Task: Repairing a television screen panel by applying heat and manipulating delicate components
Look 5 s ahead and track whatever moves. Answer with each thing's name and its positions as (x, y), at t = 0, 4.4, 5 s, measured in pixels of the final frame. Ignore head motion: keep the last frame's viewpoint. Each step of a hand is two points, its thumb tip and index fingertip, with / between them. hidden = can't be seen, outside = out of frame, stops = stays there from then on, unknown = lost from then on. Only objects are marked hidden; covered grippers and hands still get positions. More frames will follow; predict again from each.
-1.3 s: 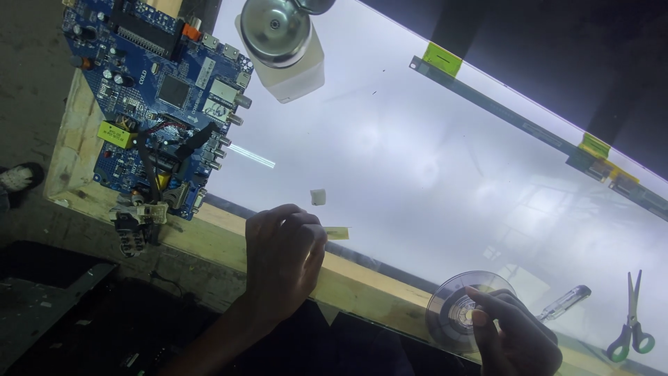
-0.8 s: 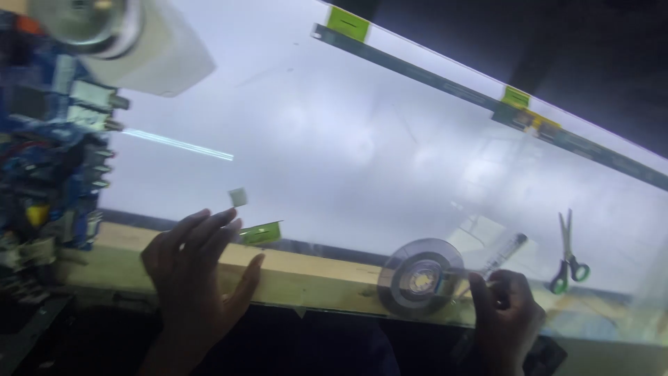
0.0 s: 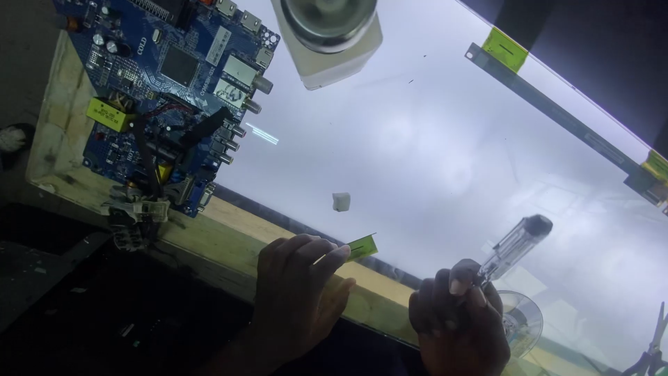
small green flex chip film: (361, 248) (343, 251) (343, 254)
clear-handled tester screwdriver: (511, 251) (393, 269) (392, 295)
left hand: (350, 276)/(345, 253) (338, 265)/(344, 244) (348, 283)/(348, 281)
right hand: (476, 294)/(453, 297) (416, 275)/(407, 259) (398, 295)/(384, 264)

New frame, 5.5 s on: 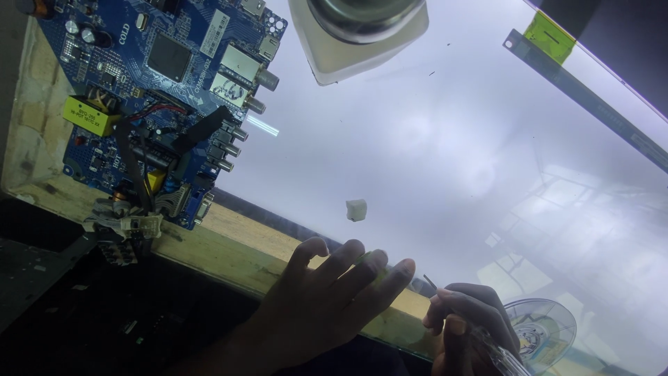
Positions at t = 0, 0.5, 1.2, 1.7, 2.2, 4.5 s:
clear-handled tester screwdriver: (491, 345) (511, 332) (497, 325) (494, 324) (493, 323) (489, 319)
left hand: (385, 285)/(399, 260) (388, 298)/(388, 276) (380, 291)/(388, 268) stops
right hand: (457, 317)/(443, 297) (451, 291)/(443, 289) (429, 289)/(422, 288) (428, 288)/(422, 288) (426, 287)/(419, 287) (422, 281)/(421, 280)

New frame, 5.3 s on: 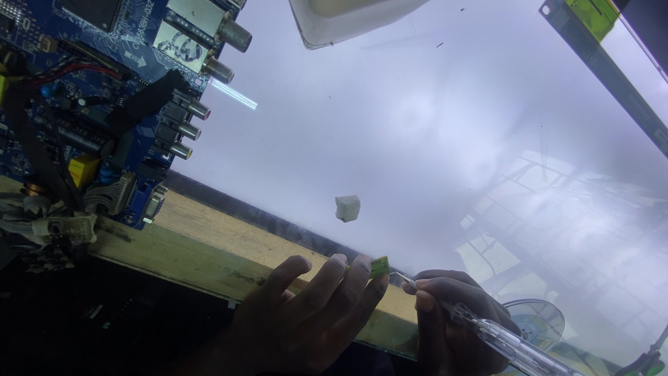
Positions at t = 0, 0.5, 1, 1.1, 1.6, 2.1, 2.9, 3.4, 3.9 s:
small green flex chip film: hidden (377, 285) (377, 301) (366, 346) outside outside outside outside outside
clear-handled tester screwdriver: (501, 338) (539, 338) (546, 339) (538, 357) (539, 361) outside hidden hidden outside
clear plastic tape reel: (532, 326) (532, 326) (532, 326) (532, 326) (532, 326) (532, 326) (532, 326) outside outside
right hand: (425, 287)/(423, 285) (447, 295)/(445, 291) (473, 325)/(453, 319) (459, 350)/(443, 346) (467, 352)/(452, 347) outside unknown

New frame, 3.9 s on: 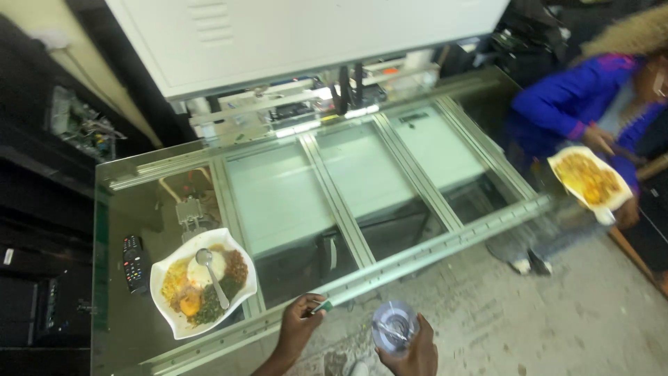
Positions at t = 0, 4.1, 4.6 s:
clear-handled tester screwdriver: (391, 331) hidden (443, 232)
clear plastic tape reel: (395, 326) (465, 200) (437, 220)
clear plastic bag: hidden (405, 147) (369, 234)
left hand: (325, 311)/(324, 302) (381, 137)/(374, 157) (342, 239)/(333, 230)
right hand: (381, 349)/(423, 319) (463, 204)/(479, 191) (439, 241)/(445, 204)

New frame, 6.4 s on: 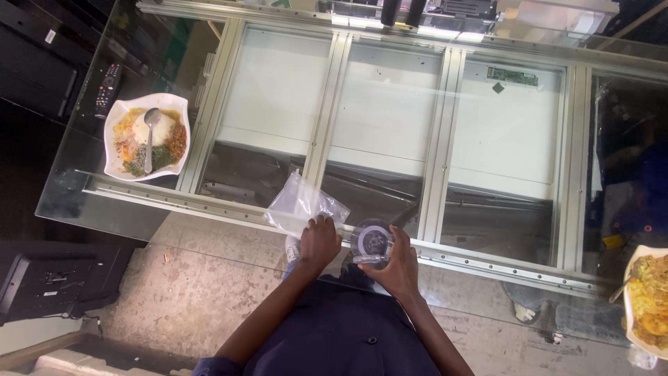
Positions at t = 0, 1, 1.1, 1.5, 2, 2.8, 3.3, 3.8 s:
clear-handled tester screwdriver: (368, 259) (373, 266) (368, 269) (361, 270) (366, 279) (386, 269) (404, 261) (438, 242)
clear plastic tape reel: (373, 243) (376, 249) (371, 251) (361, 251) (367, 258) (355, 264) (365, 248) (368, 221)
clear plastic bag: (305, 207) (304, 203) (303, 209) (310, 227) (313, 229) (326, 230) (355, 234) (366, 213)
left hand: (336, 237)/(328, 231) (312, 242)/(313, 239) (323, 240)/(317, 240) (340, 241)/(337, 243) (340, 240)/(340, 241) (356, 244)/(353, 245) (360, 233)/(358, 238) (363, 221)/(359, 225)
right hand: (359, 268)/(391, 226) (364, 274)/(395, 233) (359, 278)/(389, 234) (353, 280)/(373, 231) (363, 289)/(376, 241) (354, 284)/(361, 230) (385, 275)/(409, 220) (413, 229)/(398, 226)

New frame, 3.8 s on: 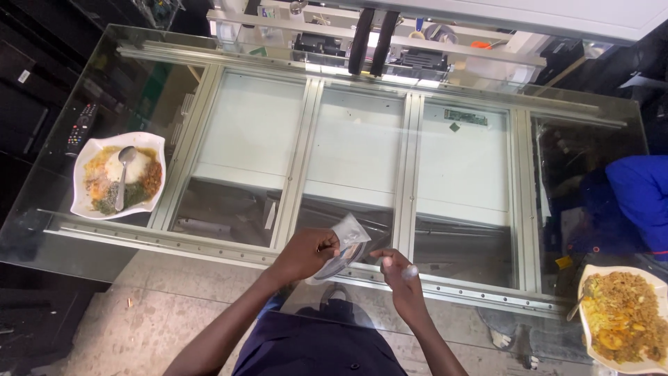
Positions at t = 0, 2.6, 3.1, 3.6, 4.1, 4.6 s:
clear-handled tester screwdriver: (407, 272) hidden hidden outside outside outside
left hand: (338, 254)/(334, 258) outside outside outside outside unknown

